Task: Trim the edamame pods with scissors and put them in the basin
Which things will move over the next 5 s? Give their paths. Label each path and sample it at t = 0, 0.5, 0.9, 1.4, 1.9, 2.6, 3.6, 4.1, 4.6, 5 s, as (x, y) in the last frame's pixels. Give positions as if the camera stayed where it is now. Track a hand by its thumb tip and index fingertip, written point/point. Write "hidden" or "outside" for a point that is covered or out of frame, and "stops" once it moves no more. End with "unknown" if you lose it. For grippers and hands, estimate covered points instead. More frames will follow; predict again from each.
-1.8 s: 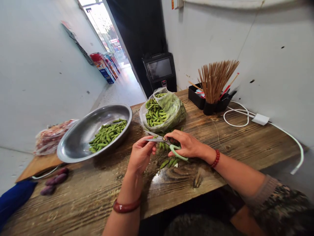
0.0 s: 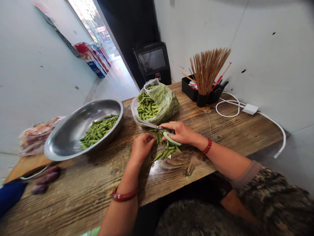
green edamame pod: (152, 138) (145, 132) (142, 132) (142, 133) (142, 134) (143, 135) (141, 133) (145, 133) (139, 131) hidden
left hand: (154, 140)/(154, 140) (149, 135)/(146, 135) (146, 134)/(148, 131) (148, 134)/(144, 133) (149, 135)/(148, 131) (151, 136)/(151, 134) (144, 134)/(142, 133) (149, 134)/(146, 137) (142, 133)/(140, 133) (152, 136)/(152, 136)
right hand: (163, 139)/(159, 127) (162, 139)/(159, 128) (162, 139)/(159, 128) (163, 146)/(157, 131) (163, 146)/(158, 131) (163, 147)/(158, 132) (163, 149)/(158, 131) (161, 147)/(158, 131) (162, 145)/(158, 131) (162, 138)/(160, 126)

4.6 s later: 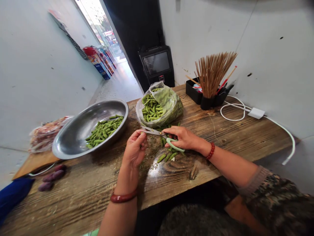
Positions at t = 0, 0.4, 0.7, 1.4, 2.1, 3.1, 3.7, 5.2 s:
green edamame pod: hidden hidden (159, 141) (146, 138) (148, 134) (146, 137) (145, 138) (148, 137)
left hand: (147, 134)/(144, 134) (156, 138)/(156, 138) (162, 144)/(162, 144) (155, 138)/(152, 137) (151, 136)/(152, 131) (156, 138)/(154, 136) (156, 139)/(154, 137) (153, 135)/(151, 137)
right hand: (166, 147)/(162, 133) (166, 140)/(164, 128) (167, 141)/(163, 128) (166, 141)/(163, 129) (166, 144)/(163, 131) (166, 153)/(161, 134) (167, 148)/(162, 134) (166, 148)/(162, 132)

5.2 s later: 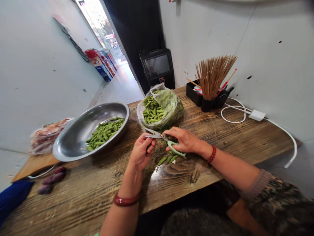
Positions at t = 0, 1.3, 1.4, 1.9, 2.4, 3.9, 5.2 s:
green edamame pod: hidden hidden (164, 154) (143, 140) (146, 141) (146, 137) (145, 135)
left hand: (154, 137)/(152, 139) (163, 162)/(163, 162) (164, 157)/(163, 157) (152, 139)/(152, 137) (155, 142)/(156, 140) (152, 138)/(149, 138) (149, 137)/(148, 136)

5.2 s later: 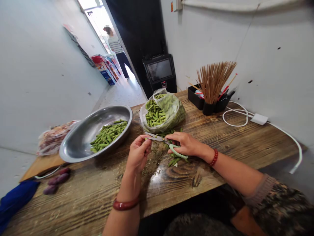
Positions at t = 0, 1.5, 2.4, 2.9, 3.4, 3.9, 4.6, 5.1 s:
scissors with pale green handles: (167, 142) (174, 125) (170, 137) (167, 145) (167, 146) (168, 146) (170, 138) (166, 145)
green edamame pod: hidden hidden (149, 141) (150, 145) (149, 146) (149, 147) (147, 140) (147, 140)
left hand: (152, 140)/(150, 139) (181, 143)/(184, 137) (152, 144)/(153, 141) (157, 144)/(157, 144) (156, 146)/(157, 145) (156, 147)/(157, 148) (151, 143)/(149, 142) (148, 142)/(144, 140)
right hand: (169, 153)/(165, 139) (173, 134)/(172, 121) (169, 147)/(166, 134) (170, 161)/(163, 141) (169, 159)/(163, 143) (170, 157)/(164, 143) (169, 149)/(166, 136) (168, 157)/(164, 142)

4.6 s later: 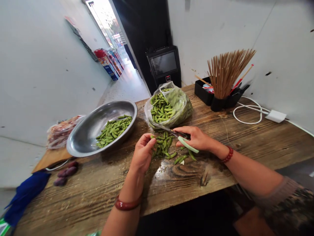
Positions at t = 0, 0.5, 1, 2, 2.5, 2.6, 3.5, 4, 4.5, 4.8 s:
scissors with pale green handles: (176, 134) (172, 141) (173, 141) (172, 142) (172, 142) (172, 143) (173, 142) (174, 140) (175, 136) (175, 136)
green edamame pod: (152, 136) (152, 137) (155, 140) (155, 142) (156, 142) (155, 142) (154, 142) (154, 140) hidden hidden
left hand: (156, 140)/(154, 139) (153, 139)/(149, 136) (161, 141)/(160, 138) (164, 143)/(164, 140) (164, 143)/(163, 140) (164, 143)/(163, 140) (163, 144)/(163, 142) (158, 143)/(158, 140) (156, 146)/(153, 150) (157, 154)/(156, 154)
right hand: (175, 145)/(172, 132) (174, 154)/(169, 138) (175, 154)/(169, 137) (174, 156)/(169, 137) (174, 156)/(169, 137) (174, 156)/(169, 138) (175, 155)/(169, 139) (176, 150)/(170, 137) (176, 146)/(171, 134) (175, 146)/(171, 135)

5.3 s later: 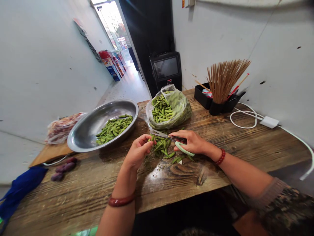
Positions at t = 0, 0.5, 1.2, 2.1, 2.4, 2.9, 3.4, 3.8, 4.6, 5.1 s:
green edamame pod: (152, 138) (157, 140) (155, 141) (154, 142) (152, 138) (153, 138) (153, 139) (153, 139) (155, 141) (141, 138)
left hand: (155, 142)/(154, 141) (159, 142)/(160, 140) (163, 143)/(162, 142) (162, 144)/(160, 143) (159, 140)/(155, 141) (157, 140)/(158, 137) (159, 141)/(159, 138) (159, 141)/(159, 139) (160, 141)/(160, 141) (143, 134)/(144, 137)
right hand: (174, 151)/(169, 136) (174, 154)/(169, 138) (173, 157)/(168, 140) (174, 155)/(170, 145) (174, 151)/(169, 140) (174, 155)/(169, 137) (174, 156)/(168, 139) (174, 155)/(168, 140) (173, 153)/(168, 138) (175, 146)/(171, 133)

